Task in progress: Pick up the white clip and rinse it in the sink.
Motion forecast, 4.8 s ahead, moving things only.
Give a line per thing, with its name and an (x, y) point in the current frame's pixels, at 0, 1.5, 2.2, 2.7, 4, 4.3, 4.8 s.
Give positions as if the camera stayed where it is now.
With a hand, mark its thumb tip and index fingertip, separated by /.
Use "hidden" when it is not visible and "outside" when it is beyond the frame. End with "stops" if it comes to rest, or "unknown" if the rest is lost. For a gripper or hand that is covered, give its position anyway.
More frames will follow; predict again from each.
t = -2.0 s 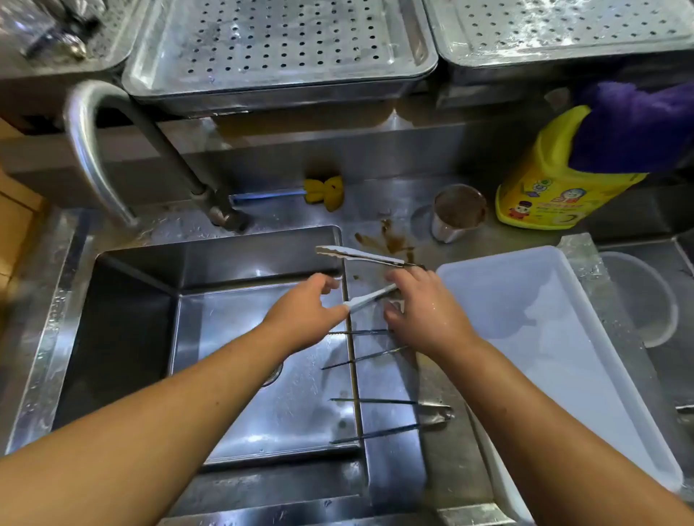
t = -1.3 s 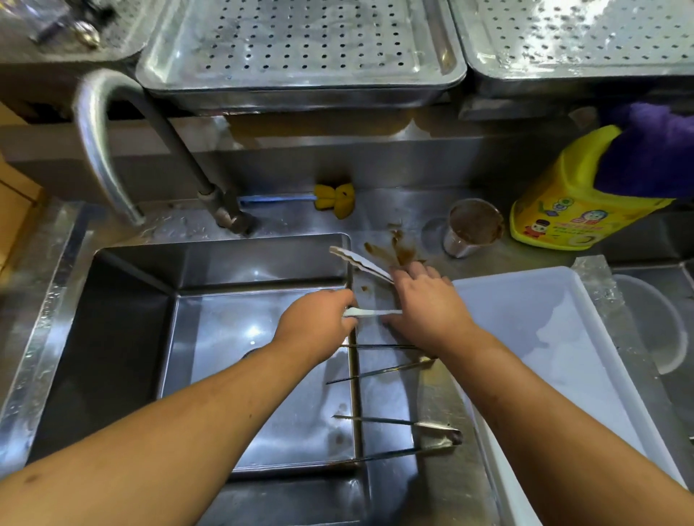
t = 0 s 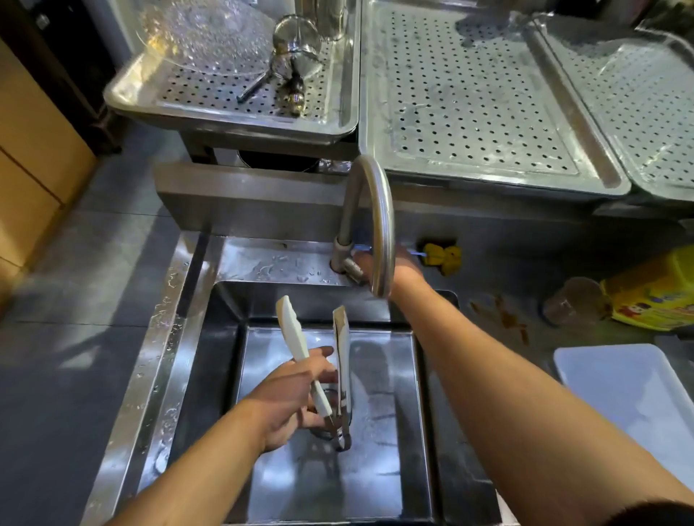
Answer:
white tongs: (323, 374) (336, 345) (336, 358) (336, 384) (331, 329) (336, 326) (342, 338)
left hand: (334, 373)/(340, 356) (343, 350)/(349, 349) (340, 363)/(346, 346) (344, 394)/(346, 363) (321, 316)/(324, 321) (336, 308)/(337, 327) (335, 314)/(331, 347)
right hand: (355, 257)/(363, 254) (360, 315)/(341, 326) (359, 327)/(342, 340) (361, 337)/(344, 347) (342, 334)/(338, 335) (350, 330)/(343, 336) (357, 348)/(350, 353)

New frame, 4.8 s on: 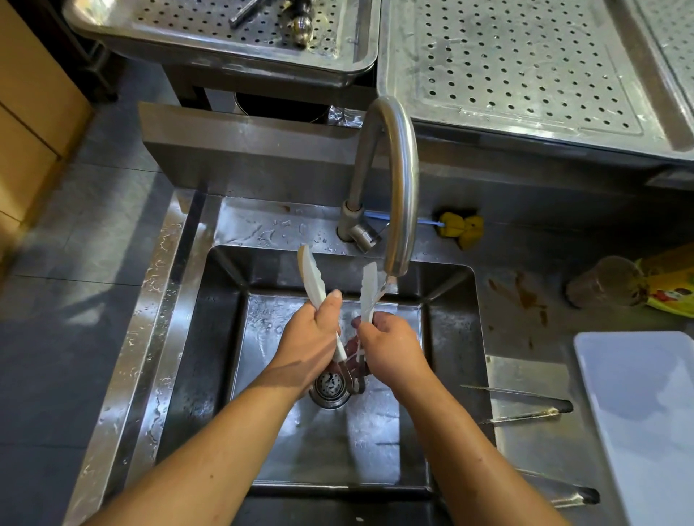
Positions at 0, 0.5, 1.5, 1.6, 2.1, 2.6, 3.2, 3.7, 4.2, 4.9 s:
white tongs: (347, 314) (332, 338) (336, 359) (337, 362) (369, 361) (392, 341) (389, 359) (382, 347) (376, 364) (387, 364)
left hand: (340, 289)/(334, 324) (316, 307)/(316, 334) (326, 349)/(336, 356) (326, 348)/(336, 354) (359, 324)/(377, 339) (379, 377)/(395, 359) (375, 339)/(377, 335) (348, 306)/(375, 329) (347, 340)/(351, 343) (373, 340)/(380, 344)
right hand: (362, 325)/(355, 330) (357, 295)/(344, 316) (355, 308)/(346, 311) (352, 318)/(349, 314) (363, 378)/(345, 372) (373, 377)/(348, 354) (374, 383)/(368, 394) (370, 354)/(382, 363) (367, 363)/(385, 362) (393, 351)/(373, 361)

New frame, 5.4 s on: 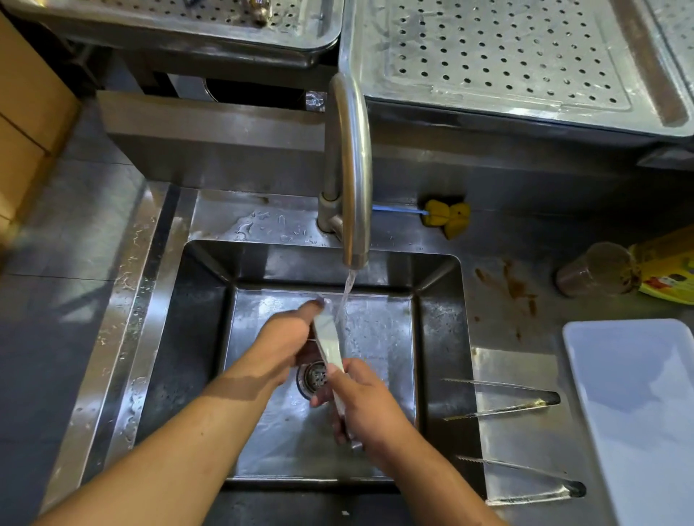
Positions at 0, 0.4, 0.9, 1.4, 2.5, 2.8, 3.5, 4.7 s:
white tongs: (336, 369) (352, 361) (355, 353) (376, 345) (312, 298) (307, 300) (339, 332) (268, 399)
left hand: (325, 303)/(328, 323) (355, 317)/(354, 331) (340, 307)/(345, 320) (360, 319)/(350, 323) (302, 285)/(310, 290) (290, 280)/(300, 300) (343, 308)/(347, 322) (295, 371)/(250, 363)
right hand: (328, 366)/(325, 374) (348, 350)/(342, 367) (342, 363)/(360, 351) (365, 370)/(363, 349) (311, 290)/(315, 307) (308, 312)/(304, 293) (344, 321)/(349, 322) (371, 287)/(380, 236)

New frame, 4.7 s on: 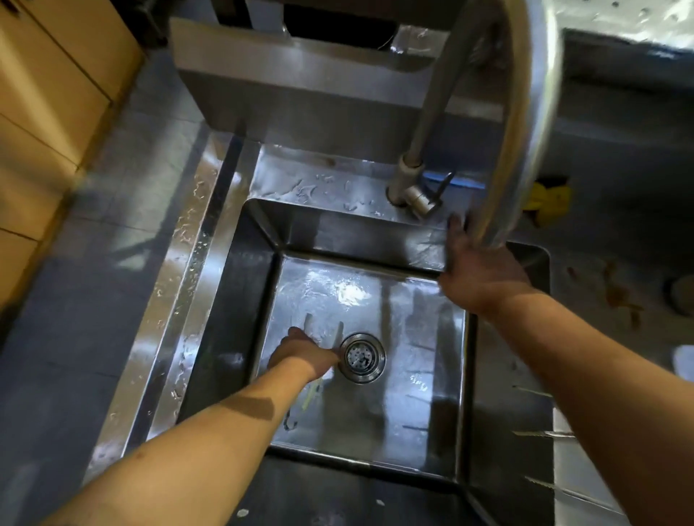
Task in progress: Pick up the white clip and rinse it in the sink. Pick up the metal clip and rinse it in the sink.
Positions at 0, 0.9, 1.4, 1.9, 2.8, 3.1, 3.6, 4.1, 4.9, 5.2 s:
metal tongs: (542, 413) (542, 413) (542, 413) (542, 413) (604, 443) (599, 427) (526, 319) (448, 225) (375, 280) (372, 290)
left hand: (341, 351)/(294, 335) (328, 360)/(277, 345) (371, 282)/(357, 251) (368, 256)/(367, 195) (369, 262)/(374, 198) (367, 261)/(372, 200) (356, 259)/(370, 198) (368, 243)/(366, 207) (383, 256)/(387, 280) (380, 271)/(385, 295)
right hand: (440, 273)/(456, 216) (437, 282)/(440, 220) (450, 266)/(462, 201) (442, 260)/(462, 203) (605, 457)/(597, 409) (590, 442)/(588, 409) (496, 350)/(515, 326) (439, 263)/(453, 254) (434, 166)/(439, 177) (434, 175)/(425, 194)

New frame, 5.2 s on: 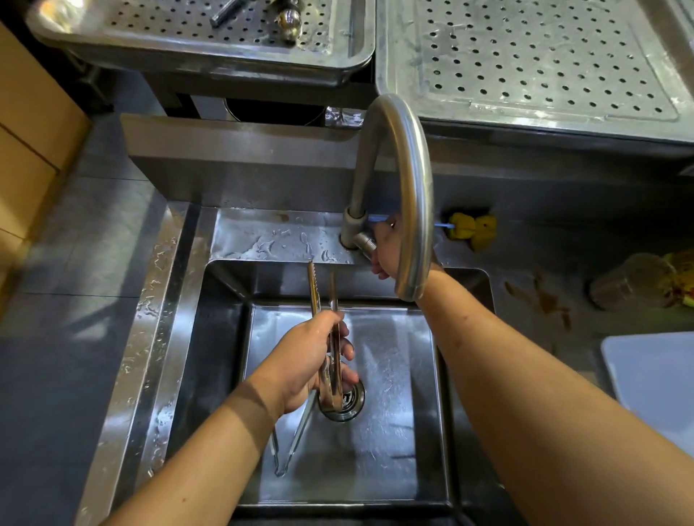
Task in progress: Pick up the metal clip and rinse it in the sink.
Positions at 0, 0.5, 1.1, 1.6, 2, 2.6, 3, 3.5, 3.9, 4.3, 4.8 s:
metal tongs: (329, 342) (336, 357) (343, 383) (363, 392) (359, 404) (377, 394) (381, 400) (392, 413) (411, 401) (413, 398) (402, 383)
left hand: (340, 315)/(348, 337) (343, 329)/(352, 349) (334, 317)/(370, 365) (353, 329)/(378, 384) (347, 337)/(375, 398) (373, 349)/(394, 395) (380, 355)/(379, 399) (366, 337)/(366, 360) (383, 347)/(390, 356) (383, 355)/(389, 363) (384, 349)/(391, 366)
right hand: (377, 220)/(373, 237) (379, 224)/(372, 245) (346, 338)/(341, 340) (360, 343)/(356, 346) (357, 348)/(351, 358) (360, 351)/(356, 352) (361, 363)/(353, 356) (377, 355)/(367, 359) (400, 330)/(383, 343) (399, 334)/(389, 342) (371, 365)/(378, 358)

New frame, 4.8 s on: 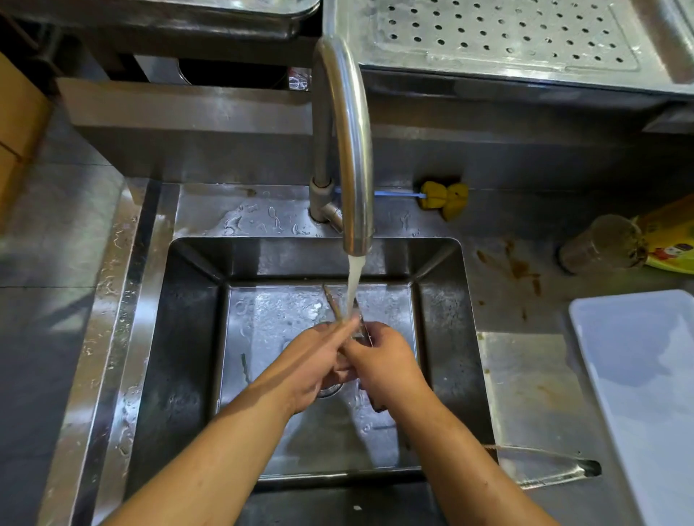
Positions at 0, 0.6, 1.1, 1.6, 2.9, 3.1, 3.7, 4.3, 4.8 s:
metal tongs: (355, 342) (359, 348) (344, 345) (351, 340) (342, 346) (353, 339) (347, 336) (303, 335) (266, 359)
left hand: (355, 319)/(363, 336) (362, 350)/(364, 344) (360, 323)/(357, 339) (346, 305)/(355, 326) (319, 289)/(344, 322) (362, 316)/(367, 332) (364, 329)/(365, 338) (306, 330)/(317, 339) (276, 347)/(254, 360)
right hand: (341, 336)/(349, 329) (358, 339)/(363, 312) (340, 338)/(329, 343) (338, 343)/(347, 331) (348, 347)/(349, 372) (349, 352)/(354, 342) (353, 348)/(344, 348) (321, 213)/(320, 222) (371, 271)/(374, 222)

